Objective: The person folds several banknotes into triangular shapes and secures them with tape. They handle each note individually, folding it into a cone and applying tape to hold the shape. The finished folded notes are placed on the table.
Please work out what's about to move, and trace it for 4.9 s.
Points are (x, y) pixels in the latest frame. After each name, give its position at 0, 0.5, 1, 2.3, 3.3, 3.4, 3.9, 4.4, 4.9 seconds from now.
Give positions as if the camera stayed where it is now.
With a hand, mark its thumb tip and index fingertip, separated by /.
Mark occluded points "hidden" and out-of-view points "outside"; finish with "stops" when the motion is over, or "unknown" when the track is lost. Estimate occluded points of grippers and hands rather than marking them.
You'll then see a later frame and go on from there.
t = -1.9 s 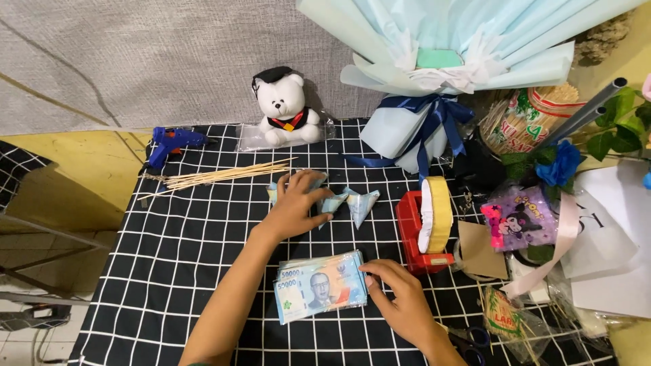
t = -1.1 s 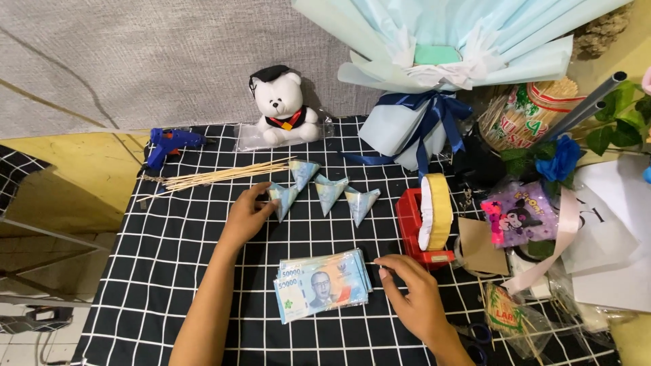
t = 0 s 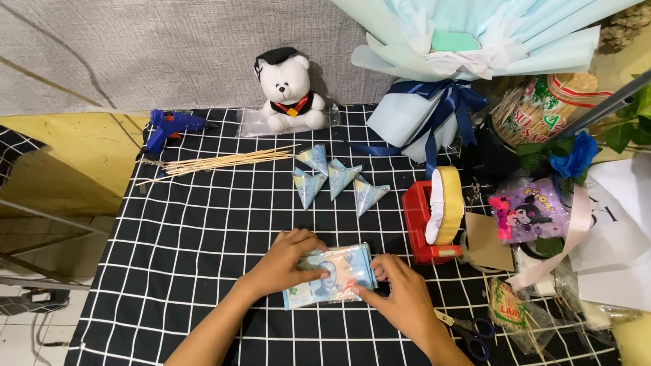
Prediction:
blue banknote folded into a cone: (334, 272) (332, 270) (343, 265) (340, 184) (347, 198) (349, 204) (340, 236) stops
left hand: (327, 276)/(329, 251) (326, 262)/(328, 250) (358, 269)/(363, 250) (318, 179)/(307, 152) (338, 199)/(361, 168) (338, 202)/(362, 175) (327, 239)/(340, 237) (331, 252)/(314, 256) (328, 245)/(323, 252)
right hand: (354, 291)/(373, 273) (371, 273)/(372, 263) (373, 264)/(368, 258) (367, 180)/(374, 166) (376, 191)/(363, 199) (372, 196)/(362, 208) (360, 234)/(349, 200) (351, 246)/(342, 223) (350, 239)/(342, 219)

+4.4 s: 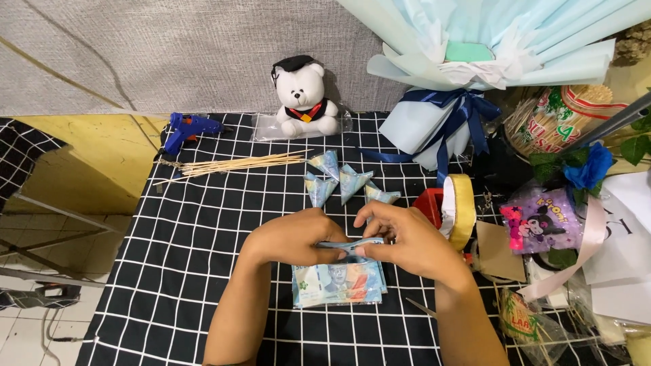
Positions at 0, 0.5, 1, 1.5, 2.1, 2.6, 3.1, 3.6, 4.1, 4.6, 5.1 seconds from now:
blue banknote folded into a cone: (350, 246) (349, 242) (349, 230) (352, 231) (349, 231) (351, 223) (365, 194) (349, 192) (341, 190) (340, 186) (338, 177)
left hand: (344, 256)/(326, 260) (341, 250)/(336, 256) (335, 230)/(351, 220) (336, 228)/(355, 214) (334, 237)/(355, 211) (331, 223)/(353, 201) (377, 233)/(387, 225) (355, 202)/(356, 203) (349, 197)/(350, 186) (348, 194)/(347, 181) (342, 185)/(344, 173)
right hand: (364, 251)/(355, 229) (363, 244)/(355, 225) (368, 228)/(358, 212) (368, 226)/(363, 209) (368, 231)/(363, 212) (371, 212)/(367, 197) (406, 206)/(399, 201) (372, 214)/(392, 223) (398, 207)/(393, 183) (412, 199)/(424, 179) (463, 269)/(474, 260)

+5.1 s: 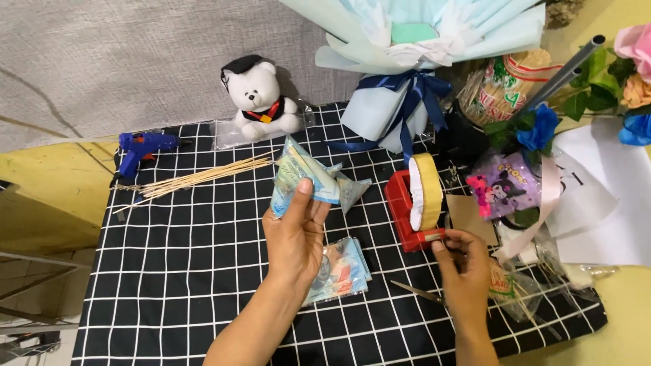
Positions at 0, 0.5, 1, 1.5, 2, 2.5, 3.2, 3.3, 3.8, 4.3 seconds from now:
blue banknote folded into a cone: (301, 177) (302, 177) (311, 182) (326, 194) (331, 201) (333, 196) (321, 180) (327, 179) (321, 212) (313, 213)
left hand: (306, 184)/(307, 171) (306, 185)/(307, 170) (315, 190)/(319, 175) (333, 205)/(338, 197) (340, 212)/(344, 209) (332, 208)/(342, 192) (325, 196)/(335, 193) (329, 205)/(343, 178) (301, 204)/(309, 194) (289, 197)/(295, 194)
right hand: (437, 245)/(447, 234) (451, 241)/(449, 238) (463, 228)/(467, 229) (367, 226)/(366, 225) (357, 211)/(366, 214) (373, 195)/(365, 206) (348, 189)/(345, 196) (363, 177)/(355, 177) (334, 197)/(325, 196) (387, 238)/(376, 232)

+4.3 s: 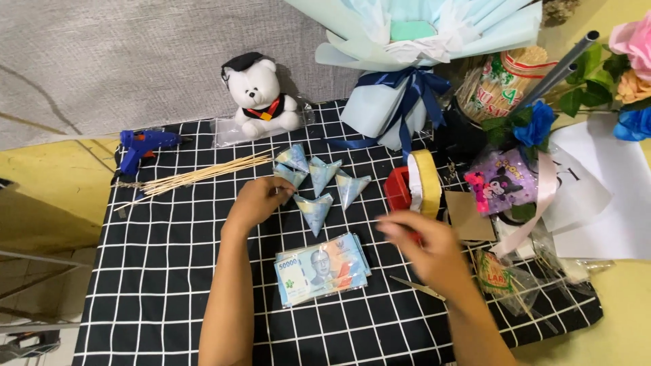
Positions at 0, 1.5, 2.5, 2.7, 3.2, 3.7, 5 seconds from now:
yellowish tape roll: (424, 185) (434, 191) (426, 193) (427, 190) (420, 174) (430, 182) (440, 200)
left hand: (290, 193)/(296, 190) (423, 198)/(434, 174) (418, 187)/(429, 168) (419, 187)/(430, 168) (407, 178)/(421, 162) (426, 198)/(429, 172) (427, 193)/(436, 176)
right hand: (387, 231)/(376, 225) (411, 237)/(438, 223) (411, 238)/(440, 224) (411, 238)/(440, 223) (418, 238)/(440, 223) (430, 219)/(426, 222) (436, 242)/(434, 250)

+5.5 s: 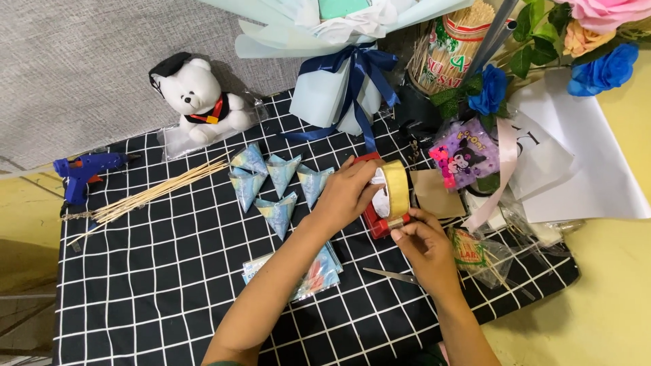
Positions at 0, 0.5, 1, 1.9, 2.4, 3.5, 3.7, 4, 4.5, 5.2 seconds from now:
blue 50000 banknote: (316, 272) (316, 272) (316, 272) (295, 271) (292, 266) (266, 162) (260, 160) (265, 170) (276, 178) (281, 182)
yellowish tape roll: (392, 190) (390, 191) (383, 193) (334, 171) stops
left hand: (383, 184)/(387, 168) (383, 185)/(383, 173) (381, 192)/(375, 178) (290, 274)/(287, 252) (285, 263)/(290, 248) (235, 177)/(211, 142) (231, 178)/(213, 139) (241, 183)/(232, 148) (259, 181)/(266, 153) (249, 185)/(269, 159)
right hand: (394, 234)/(399, 238) (395, 232)/(400, 233) (401, 240)/(413, 239) (316, 260)/(308, 218) (319, 243)/(309, 213) (305, 161)/(364, 92) (297, 158)/(355, 94) (302, 159)/(316, 120) (305, 155)/(291, 141) (284, 170)/(289, 164)

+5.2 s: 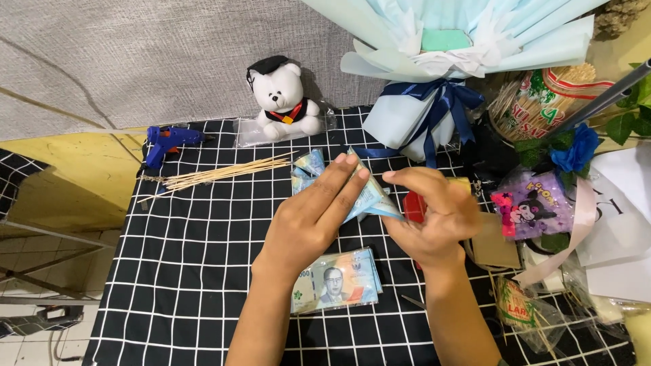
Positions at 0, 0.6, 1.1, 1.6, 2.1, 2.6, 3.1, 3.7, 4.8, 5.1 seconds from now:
blue 50000 banknote: (368, 193) (362, 203) (354, 214) (356, 195) (361, 202) (347, 212) (343, 207) (355, 188) (363, 186) (342, 176)
left hand: (346, 189)/(371, 170) (338, 198)/(363, 179) (339, 211)/(355, 200) (341, 214)/(349, 196) (347, 223)/(357, 208) (332, 212)/(349, 202) (329, 204)/(347, 194) (329, 195)/(346, 174) (361, 200)/(368, 216) (346, 182)/(353, 194)
right hand: (372, 182)/(382, 178) (370, 194)/(412, 157) (366, 206)/(399, 133) (369, 207)/(430, 158) (372, 225)/(388, 199) (358, 210)/(372, 147) (354, 200)/(379, 141) (372, 196)/(417, 173) (397, 209)/(428, 271) (361, 221)/(408, 200)

